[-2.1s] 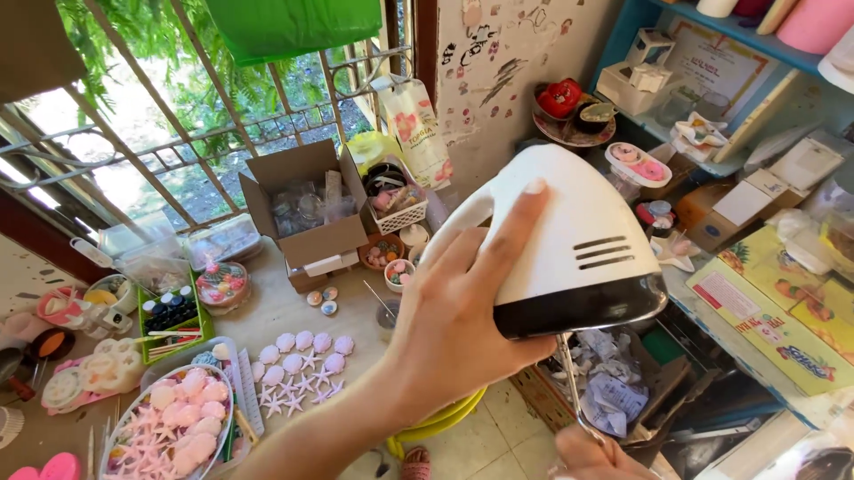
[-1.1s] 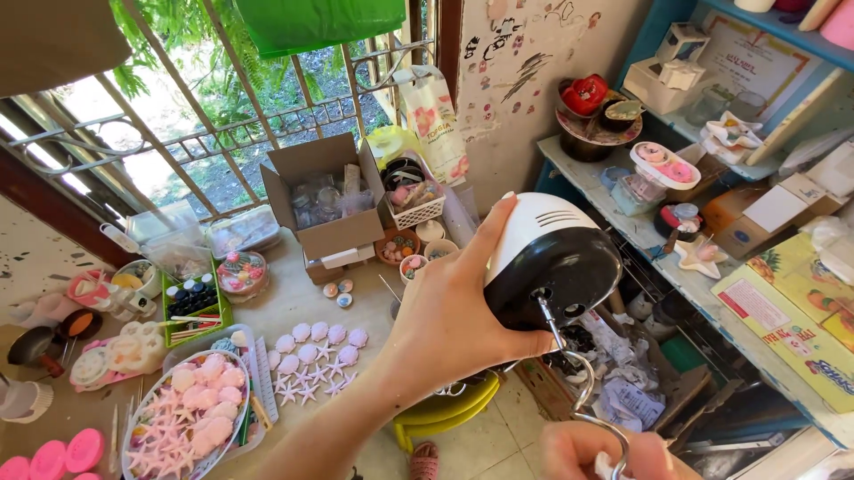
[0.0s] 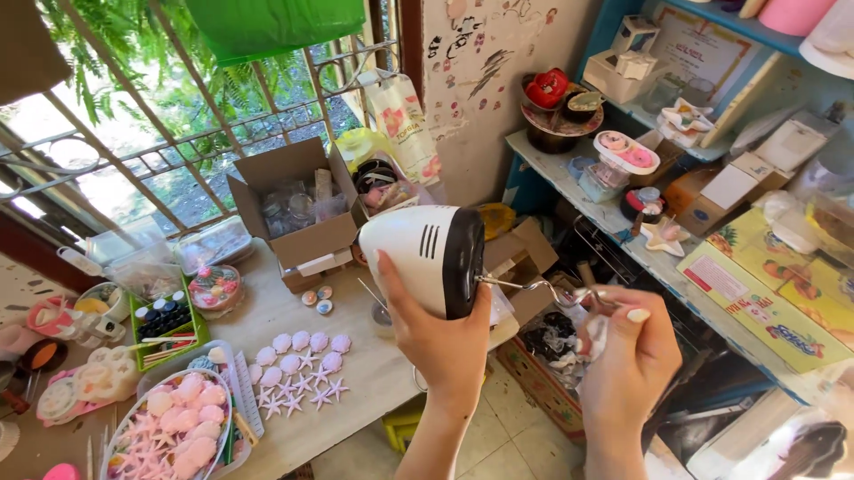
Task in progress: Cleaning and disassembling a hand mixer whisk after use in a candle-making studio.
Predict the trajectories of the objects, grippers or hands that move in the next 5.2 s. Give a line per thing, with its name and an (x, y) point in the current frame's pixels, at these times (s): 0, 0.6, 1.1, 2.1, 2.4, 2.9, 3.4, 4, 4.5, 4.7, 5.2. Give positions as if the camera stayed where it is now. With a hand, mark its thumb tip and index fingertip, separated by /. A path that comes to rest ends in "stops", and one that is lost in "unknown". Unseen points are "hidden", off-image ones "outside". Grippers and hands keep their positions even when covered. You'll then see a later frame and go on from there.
white and black hand mixer: (427, 260) (408, 273) (402, 264) (463, 274) (485, 303) (477, 323) (452, 318) (448, 341) (389, 394) (397, 368) (386, 346)
spiral metal dough hook: (550, 291) (538, 292) (506, 306) (535, 394) (530, 414) (506, 427) (479, 411) (473, 421) (380, 362) (390, 350) (377, 330)
metal wire beater: (376, 299) (376, 299) (376, 299) (376, 299) (376, 299) (376, 299) (376, 299) (376, 299) (376, 299) (376, 299) (382, 282)
crumpled white tissue: (594, 333) (581, 320) (573, 363) (556, 416) hidden hidden hidden hidden hidden hidden hidden
left hand: (482, 284)/(378, 254) (468, 289)/(360, 279) (441, 301)/(348, 232) (479, 328)/(412, 253) (484, 341)/(432, 295) (496, 381)/(430, 329) (491, 373)/(408, 314) (474, 389)/(413, 329) (393, 387)/(351, 383) (403, 365)/(364, 356) (394, 350)/(349, 335)
right hand: (636, 302)/(602, 303) (630, 289)/(590, 301) (579, 392)/(520, 318) (540, 349)/(543, 403) (534, 389)/(550, 430) (525, 425)/(545, 469) (501, 411)/(518, 442) (512, 408)/(477, 465) (420, 330)/(420, 323) (398, 319)/(405, 309) (396, 298)/(401, 297)

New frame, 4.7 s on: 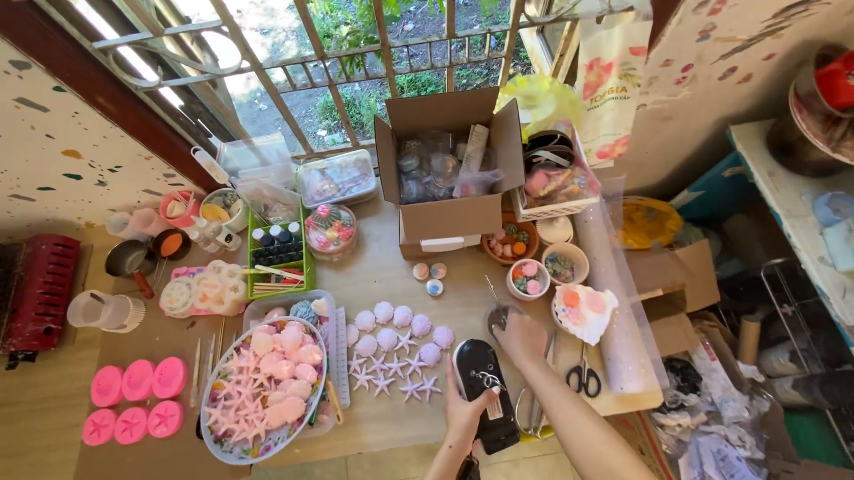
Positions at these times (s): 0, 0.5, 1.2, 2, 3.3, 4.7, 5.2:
white and black hand mixer: (486, 393) (476, 354) (494, 321) stops
spiral metal dough hook: (488, 380) (474, 340) (495, 342) hidden hidden hidden hidden
metal wire beater: (498, 304) (506, 303) (664, 450) outside outside outside outside
crumpled white tissue: hidden hidden (661, 401) outside outside (806, 410) (814, 415)
left hand: (493, 393)/(449, 357) (483, 363)/(437, 322) (637, 410)/(643, 432) outside outside (801, 424)/(780, 425) (825, 398)/(810, 409)
right hand: (495, 327)/(506, 317) (504, 307)/(509, 306) (653, 416)/(666, 395) outside outside (802, 413)/(808, 410) (814, 426)/(811, 426)

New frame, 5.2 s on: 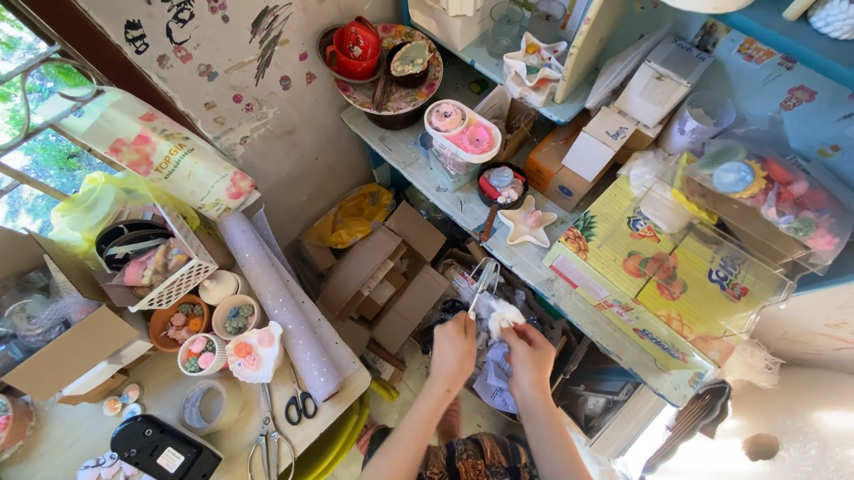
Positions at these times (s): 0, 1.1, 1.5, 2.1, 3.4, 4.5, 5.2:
metal wire beater: (483, 283) (502, 304) (500, 298) (503, 284) (504, 293) (496, 281) (504, 292)
crumpled white tissue: (504, 317) (524, 298) (511, 308) (536, 294) (514, 299) (530, 291) (529, 286)
left hand: (469, 318)/(471, 330) (487, 333)/(487, 356) (489, 332)/(492, 352) (483, 313)/(485, 330) (490, 322)/(496, 336) (475, 302)/(480, 323) (482, 312)/(481, 327)
right hand: (505, 328)/(510, 326) (527, 293)/(525, 285) (510, 310)/(509, 302) (552, 295)/(548, 279) (515, 306)/(512, 301) (546, 281)/(543, 279) (544, 283)/(539, 281)

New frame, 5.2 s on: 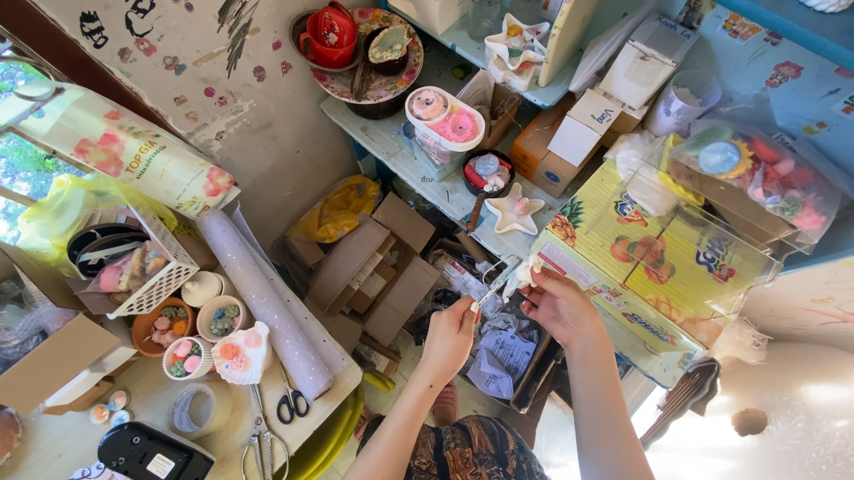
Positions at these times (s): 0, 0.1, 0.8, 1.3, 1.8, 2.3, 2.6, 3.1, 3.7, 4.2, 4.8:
crumpled white tissue: (522, 275) (522, 273) (516, 276) (508, 282) (528, 274) (527, 274) (540, 284) (529, 273) (529, 280) (509, 297) (533, 276)
left hand: (475, 303)/(474, 318) (474, 305)/(474, 319) (482, 311)/(491, 330) (472, 302)/(479, 319) (472, 303)/(475, 318) (482, 310)/(482, 323) (478, 304)/(483, 319) (489, 310)/(486, 325) (491, 319)/(489, 335) (484, 319)/(479, 330) (480, 308)/(489, 332)
right hand: (537, 272)/(532, 270) (534, 268)/(531, 270) (521, 279)/(518, 270) (507, 286)/(512, 286) (541, 273)/(537, 263) (531, 276)/(537, 271) (545, 284)/(549, 278) (536, 278)/(536, 270) (534, 275)/(525, 266) (514, 296)/(508, 289) (531, 283)/(530, 272)

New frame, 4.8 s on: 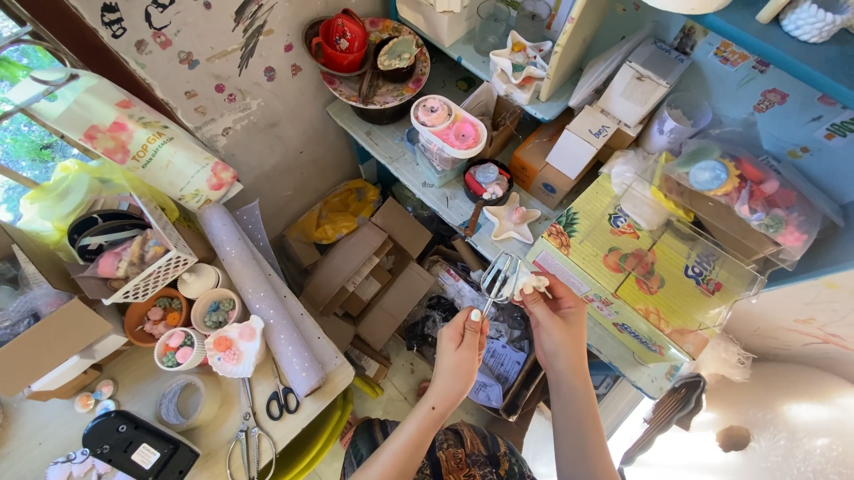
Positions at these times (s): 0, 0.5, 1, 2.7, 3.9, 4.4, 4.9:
metal wire beater: (498, 280) (506, 287) (490, 294) outside (446, 289) (456, 303) (462, 302)
crumpled white tissue: (530, 283) (527, 276) (499, 299) hidden hidden hidden hidden
wooden-handled knife: hidden hidden hidden outside (485, 325) (496, 314) (506, 316)
left hand: (477, 312)/(486, 336) (484, 315)/(487, 339) (472, 320)/(475, 339) outside (435, 318)/(442, 331) (442, 328)/(451, 341) (453, 320)/(458, 335)
right hand: (527, 289)/(526, 278) (532, 276)/(523, 273) (504, 304)/(504, 305) outside (516, 372)/(509, 341) (517, 369)/(514, 335) (529, 369)/(524, 337)

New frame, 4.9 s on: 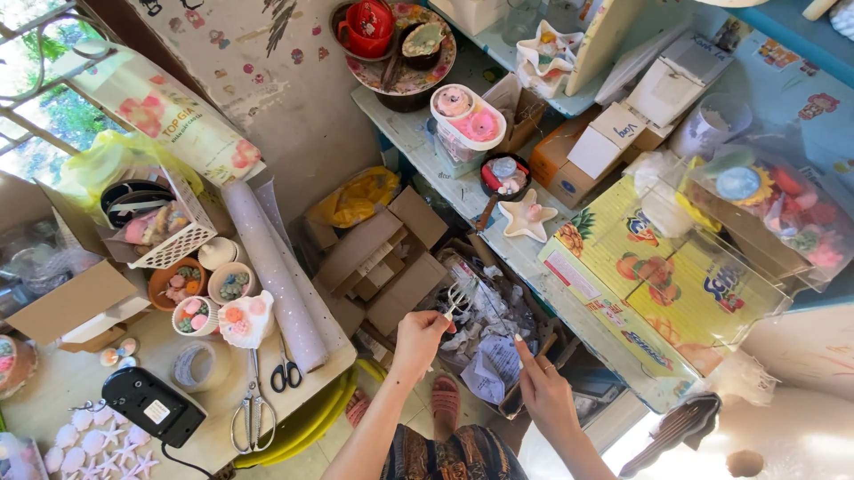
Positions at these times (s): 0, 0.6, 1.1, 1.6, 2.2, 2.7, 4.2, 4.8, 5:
metal wire beater: (458, 300) (471, 282) (474, 283) (480, 282) (485, 277) (488, 279) (488, 289) (481, 278) (486, 281)
wooden-handled knife: (502, 317) (503, 322) (524, 300) (506, 322) (545, 321) (512, 325) (537, 326) (518, 328) (512, 329)
left hand: (447, 318)/(451, 333) (453, 313)/(454, 308) (455, 314)/(454, 310) (460, 309)/(458, 312) (464, 305)/(457, 304) (469, 304)/(461, 304) (469, 314)/(463, 310) (461, 302)/(456, 298) (464, 307)/(461, 302)
right hand: (521, 372)/(518, 340) (528, 381)/(523, 346) (540, 355)/(537, 321) (528, 380)/(525, 346) (557, 364)/(557, 331) (538, 381)/(533, 347) (547, 373)/(547, 341) (548, 388)/(542, 352) (541, 384)/(533, 349)

